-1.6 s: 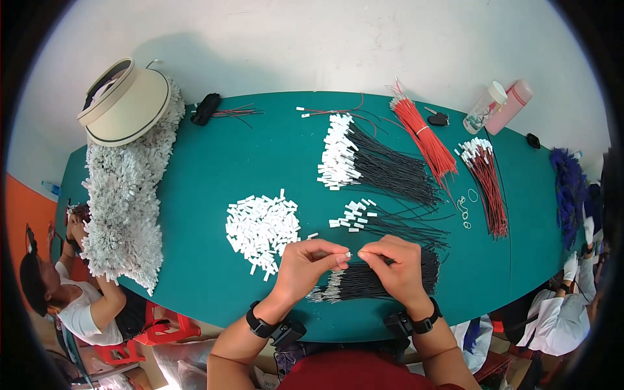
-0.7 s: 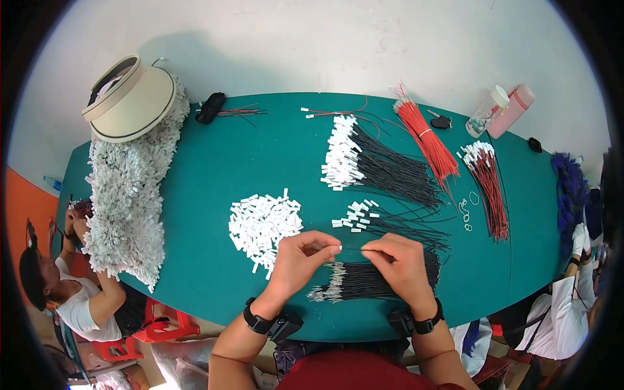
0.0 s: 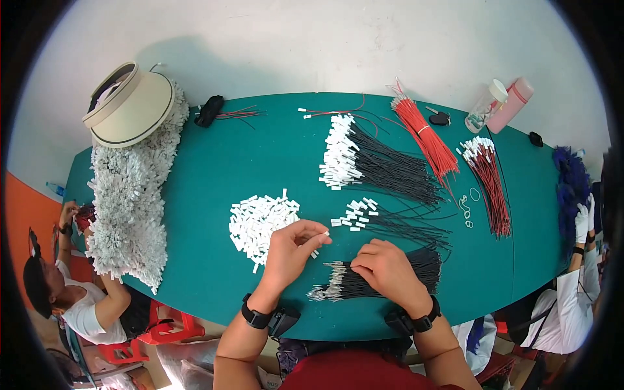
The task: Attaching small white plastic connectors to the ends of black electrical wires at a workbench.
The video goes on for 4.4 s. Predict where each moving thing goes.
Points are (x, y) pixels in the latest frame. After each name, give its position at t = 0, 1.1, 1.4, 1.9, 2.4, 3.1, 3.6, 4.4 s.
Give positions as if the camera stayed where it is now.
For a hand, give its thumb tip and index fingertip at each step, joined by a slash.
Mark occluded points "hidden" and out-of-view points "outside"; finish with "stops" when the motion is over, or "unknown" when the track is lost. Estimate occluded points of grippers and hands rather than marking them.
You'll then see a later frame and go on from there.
small white plastic connector: (326, 234) (340, 246) (338, 243) (339, 245) (342, 250) (348, 253) (378, 221) (376, 225)
thin black wire: hidden (382, 255) (383, 255) (383, 255) (381, 258) (382, 261) (408, 229) hidden
left hand: (320, 238)/(321, 233) (334, 243)/(334, 240) (335, 248)/(336, 239) (338, 251)/(338, 240) (340, 254)/(340, 245) (343, 258)/(344, 251) (313, 247)/(315, 237) (325, 236)/(331, 237)
right hand: (355, 271)/(356, 266) (367, 251)/(367, 248) (368, 250)/(368, 248) (367, 252)/(368, 248) (364, 254)/(365, 250) (362, 255)/(362, 252) (383, 240)/(384, 230) (359, 263)/(360, 262)

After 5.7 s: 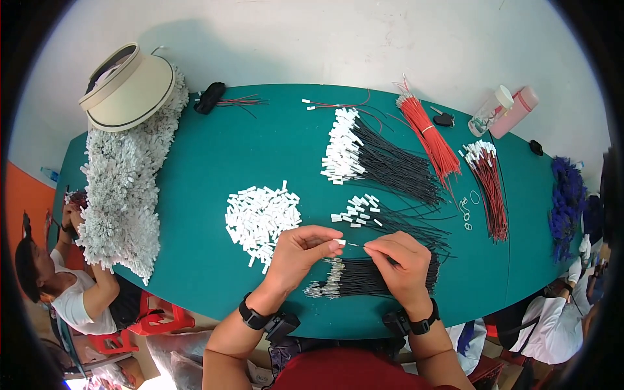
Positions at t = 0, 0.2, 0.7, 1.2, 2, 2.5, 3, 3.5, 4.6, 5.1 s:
thin black wire: (384, 253) (384, 255) (382, 259) (381, 259) (402, 234) hidden hidden hidden hidden hidden
small white plastic connector: hidden hidden hidden hidden hidden hidden (331, 242) (338, 241) (345, 249) (343, 248)
left hand: (336, 244)/(339, 235) (337, 246)/(339, 237) (341, 251)/(343, 244) (344, 253)/(345, 247) (309, 244)/(315, 234) (320, 246)/(321, 239) (324, 236)/(329, 234) (332, 241)/(335, 234) (340, 250)/(341, 245) unknown
right hand: (369, 251)/(370, 246) (368, 250)/(370, 247) (363, 253)/(363, 250) (362, 254)/(363, 251) (387, 234)/(389, 225) (354, 266)/(357, 261) (360, 266)/(360, 261) (366, 254)/(367, 250) (362, 253)/(363, 251) (361, 252)/(362, 250)

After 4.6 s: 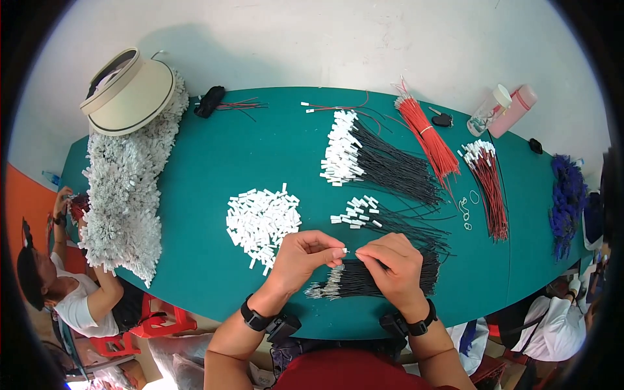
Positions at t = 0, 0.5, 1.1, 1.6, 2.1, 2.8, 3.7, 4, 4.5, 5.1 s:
small white plastic connector: hidden hidden hidden hidden (331, 236) (339, 246) (340, 247) (344, 250) (347, 253) hidden
thin black wire: hidden hidden hidden hidden (375, 261) (382, 257) (382, 258) (380, 259) (379, 260) (397, 235)
right hand: (361, 254)/(362, 252) (360, 253)/(362, 251) (362, 256)/(363, 253) (359, 265)/(359, 259) (360, 262)/(360, 260) (365, 252)/(367, 249) (366, 251)/(367, 250) (363, 253)/(364, 251) (361, 253)/(361, 252) (378, 236)/(380, 231)

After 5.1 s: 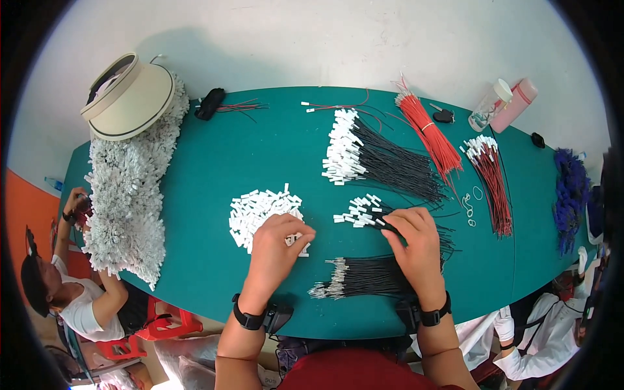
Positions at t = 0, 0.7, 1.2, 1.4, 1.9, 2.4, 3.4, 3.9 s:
small white plastic connector: hidden (312, 239) (332, 243) (330, 237) (337, 241) (341, 246) (342, 247) (347, 251)
thin black wire: hidden hidden hidden (376, 266) (382, 253) (384, 257) stops
left hand: (313, 241)/(314, 231) (308, 243)/(305, 240) (327, 237)/(331, 233) (323, 231)/(328, 228) (330, 237)/(335, 234) (338, 247)/(340, 239) (339, 249)/(339, 242) (343, 253)/(343, 247)
right hand: (381, 235)/(383, 229) (357, 266)/(358, 262) (359, 267)/(362, 264) (361, 267)/(362, 262) (365, 254)/(366, 250) (366, 252)/(367, 249) unknown

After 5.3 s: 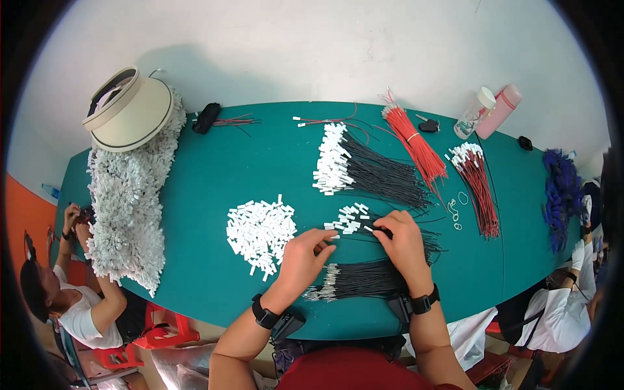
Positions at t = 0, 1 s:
left hand: (334, 248)/(335, 235) (333, 243)/(325, 219)

